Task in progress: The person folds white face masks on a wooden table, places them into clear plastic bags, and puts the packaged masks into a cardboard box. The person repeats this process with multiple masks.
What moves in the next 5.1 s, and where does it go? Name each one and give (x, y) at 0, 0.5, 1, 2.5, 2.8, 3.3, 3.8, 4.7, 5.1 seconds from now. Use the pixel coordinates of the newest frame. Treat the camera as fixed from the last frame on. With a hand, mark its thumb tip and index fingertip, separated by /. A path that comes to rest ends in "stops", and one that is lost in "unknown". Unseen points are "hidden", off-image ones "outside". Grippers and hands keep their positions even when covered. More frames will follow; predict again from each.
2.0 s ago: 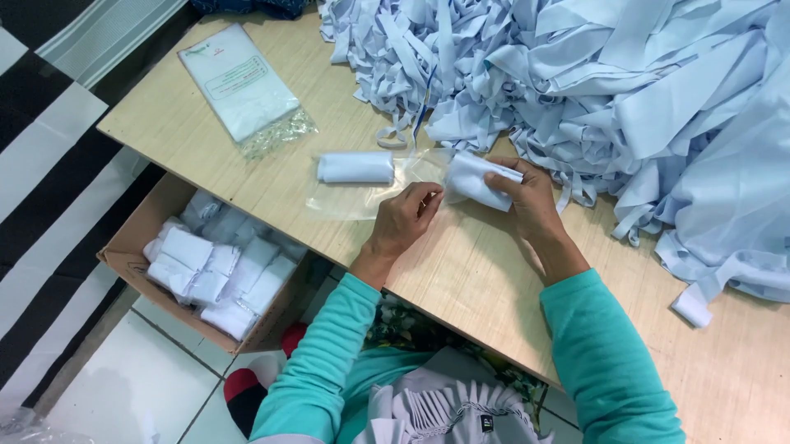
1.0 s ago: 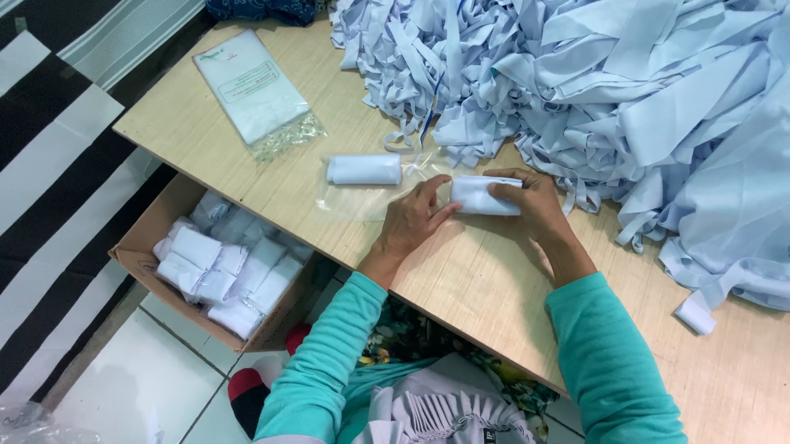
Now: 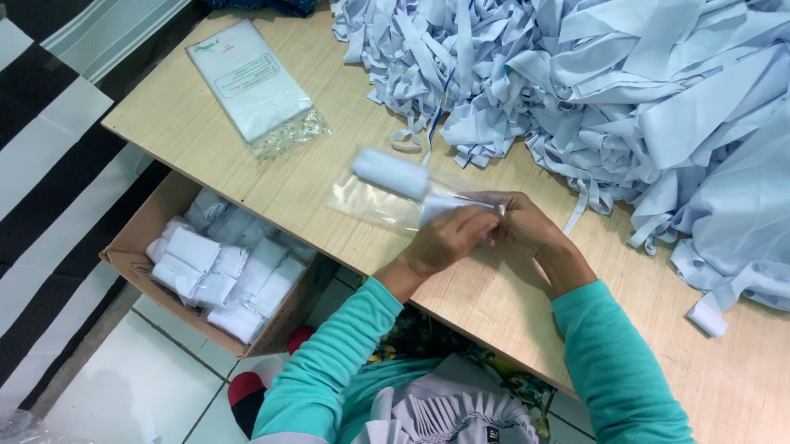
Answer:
clear plastic bag: (410, 197) (426, 215) (431, 216) (418, 196) (418, 198) (435, 197) (434, 189) (421, 222) (428, 248)
folded white cloth mask: (449, 211) (442, 229) (453, 231) (394, 190) (392, 190) (400, 191) (399, 189) (409, 228) (416, 254)
rolled white cloth mask: (390, 173) (392, 192) (406, 190) (409, 157) (408, 160) (408, 162) (408, 162) (440, 217) (445, 242)
left hand: (492, 223)/(494, 216) (504, 252)/(508, 244) (399, 205)/(401, 196) (469, 231)/(464, 182) (462, 229)/(460, 180) (465, 269)/(462, 200) (441, 222)/(439, 214) (392, 232)/(390, 223) (430, 275)/(425, 244)
right hand: (476, 211)/(465, 195) (465, 222)/(452, 213) (465, 216)/(459, 208) (450, 237)/(439, 186) (451, 242)/(428, 205) (534, 203)/(521, 200) (525, 187)/(510, 161) (461, 202)/(445, 215) (461, 227)/(461, 191)

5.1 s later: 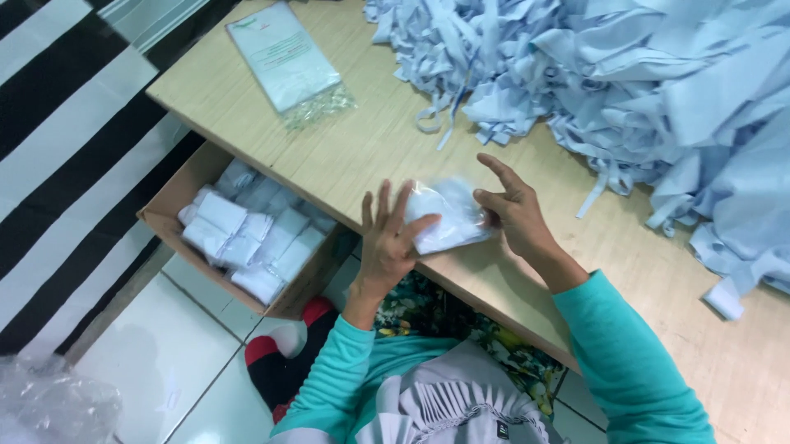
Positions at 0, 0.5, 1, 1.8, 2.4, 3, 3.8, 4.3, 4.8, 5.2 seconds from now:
clear plastic bag: (444, 215) (374, 253) (267, 238) (293, 239) hidden hidden hidden hidden hidden hidden
folded white cloth mask: (432, 220) (357, 260) (256, 244) hidden hidden hidden hidden hidden hidden hidden
rolled white cloth mask: (462, 210) (394, 246) (278, 227) hidden hidden hidden hidden hidden hidden hidden
long white fabric piece: (758, 197) (758, 197) (758, 197) (758, 197) (758, 197) (706, 230) (676, 242) (716, 171) (630, 217) (637, 334)
left hand: (445, 240)/(443, 206) (348, 250)/(350, 252) (248, 243)/(256, 242) (299, 221)/(285, 207) (602, 211)/(613, 204) (628, 217)/(639, 210) (631, 233)/(639, 219) (556, 142)/(562, 122) (407, 129)/(408, 125) (446, 174)/(447, 174)
right hand: (479, 196)/(481, 162) (388, 262)/(387, 227) (302, 254)/(279, 235) (328, 257)/(314, 233) (785, 209)/outside (569, 243)/(559, 231) (758, 208)/(754, 196) outside outside outside

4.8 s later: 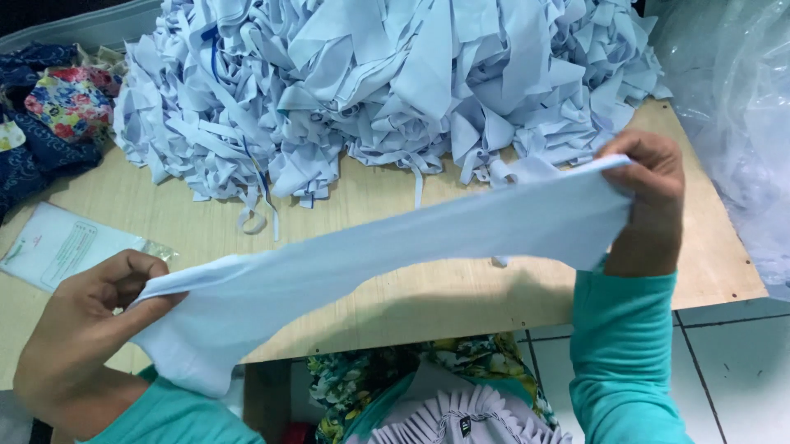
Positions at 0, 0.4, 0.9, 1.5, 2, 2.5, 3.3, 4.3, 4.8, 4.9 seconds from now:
long white fabric piece: (383, 249) (463, 323) (470, 288) (453, 286) (452, 285) (452, 278) (445, 263) (470, 255) (482, 259) (480, 260)
small fabric scrap strip: (552, 207) (552, 207) (526, 168) (529, 154) stops
left hand: (177, 290)/(177, 284) (255, 289)/(256, 288) (329, 246)/(328, 219) (259, 275)/(241, 264) (245, 266)/(242, 270) (228, 263)/(225, 255) (201, 276)/(191, 276) (554, 306)/(572, 269) (395, 270)/(398, 255) (396, 272)/(400, 259)
right hand: (617, 156)/(608, 148) (671, 296)/(648, 302) (520, 220)/(511, 172) (549, 49)/(561, 3) (564, 142)/(558, 117) (611, 216)/(621, 215) (644, 259)/(629, 250) (562, 236)/(554, 209) (599, 255)/(596, 238) (592, 252)/(596, 237)

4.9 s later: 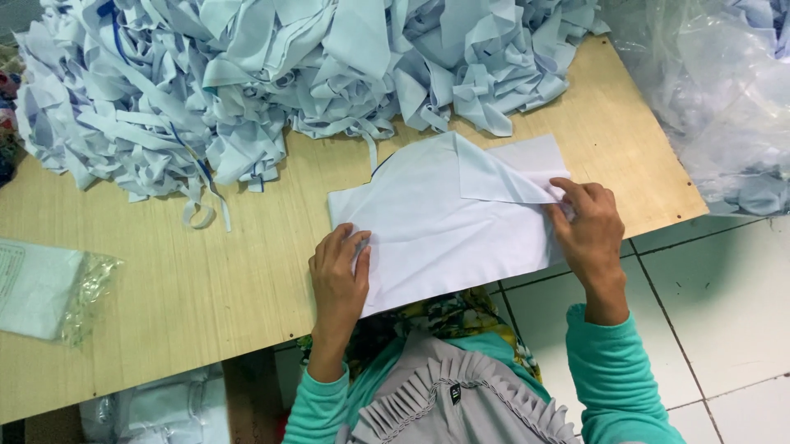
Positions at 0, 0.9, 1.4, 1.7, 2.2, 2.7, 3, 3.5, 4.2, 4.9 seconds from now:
long white fabric piece: (451, 224) (452, 221) (457, 220) (458, 220) (458, 217) (434, 156) (425, 226) stops
left hand: (367, 249)/(368, 235) (374, 248)/(368, 237) (360, 244)/(353, 229) (355, 225)/(337, 205) (346, 208)/(334, 172) (280, 214)/(268, 196) (307, 302)/(326, 285) (325, 304)/(334, 293) (345, 307)/(346, 287) (405, 298)/(402, 293)
right hand: (555, 200)/(557, 184) (553, 153)/(556, 156) (565, 173)/(584, 173) (568, 170)/(585, 151) (548, 144)/(553, 138) (606, 144)/(608, 132) (558, 251)/(554, 244) (549, 255)/(532, 256) (535, 267)/(517, 265) (527, 266)/(523, 251)

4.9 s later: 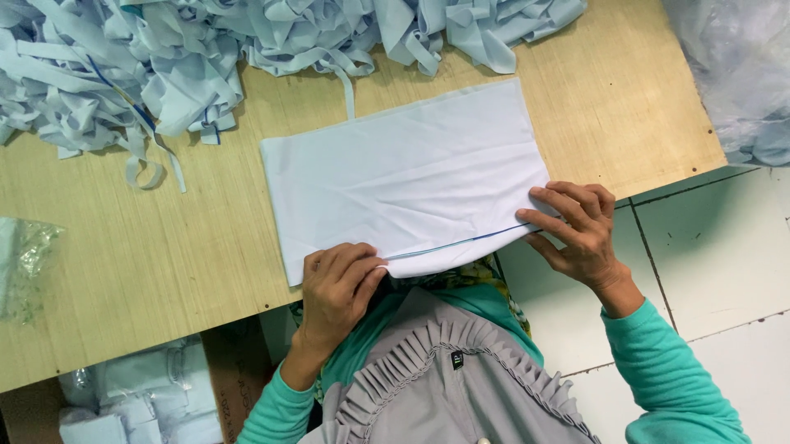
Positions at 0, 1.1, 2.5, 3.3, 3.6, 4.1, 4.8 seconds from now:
long white fabric piece: (405, 185) (399, 181) (402, 175) (409, 192) (407, 187) (409, 178) (412, 169)
left hand: (387, 269)/(383, 263) (381, 245)/(373, 256) (368, 240)/(360, 234) (353, 265)/(358, 257) (315, 262)/(323, 242) (288, 209)/(285, 186) (269, 187)/(271, 174)
right hand: (520, 229)/(517, 213) (509, 230)/(488, 209) (471, 232)/(469, 217) (501, 227)/(492, 224) (505, 212)/(491, 196) (488, 160)/(479, 164) (512, 125)/(503, 127)

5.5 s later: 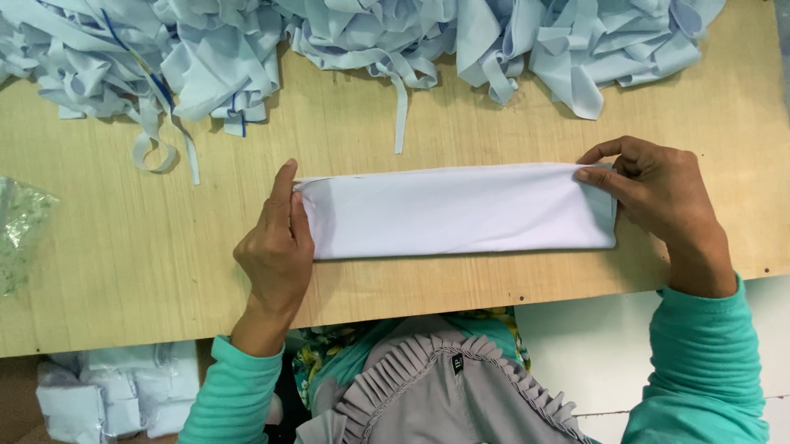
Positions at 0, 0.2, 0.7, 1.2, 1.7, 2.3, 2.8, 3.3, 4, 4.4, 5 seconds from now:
long white fabric piece: (454, 212) (458, 212) (454, 214) (447, 215) (447, 214) (424, 219) (410, 224) (414, 217) (421, 220) (428, 230) (431, 264)
left hand: (291, 195)/(284, 168) (282, 196)/(301, 182) (447, 246)/(450, 218) (539, 268)/(518, 203) (554, 258)/(524, 192) (547, 237)/(530, 180) (487, 244)/(488, 160) (501, 236)/(499, 197) (514, 269)/(513, 227) (521, 289)/(511, 254) (469, 359)/(483, 328)
right hand: (580, 174)/(584, 167) (580, 176)/(584, 167) (580, 177)/(585, 168) (601, 161)/(607, 148) (575, 183)/(586, 178) (541, 185)/(557, 125) (496, 195)/(508, 132) (533, 204)/(550, 189) (524, 237)/(529, 256) (558, 278)/(550, 293) (513, 334)/(496, 335)

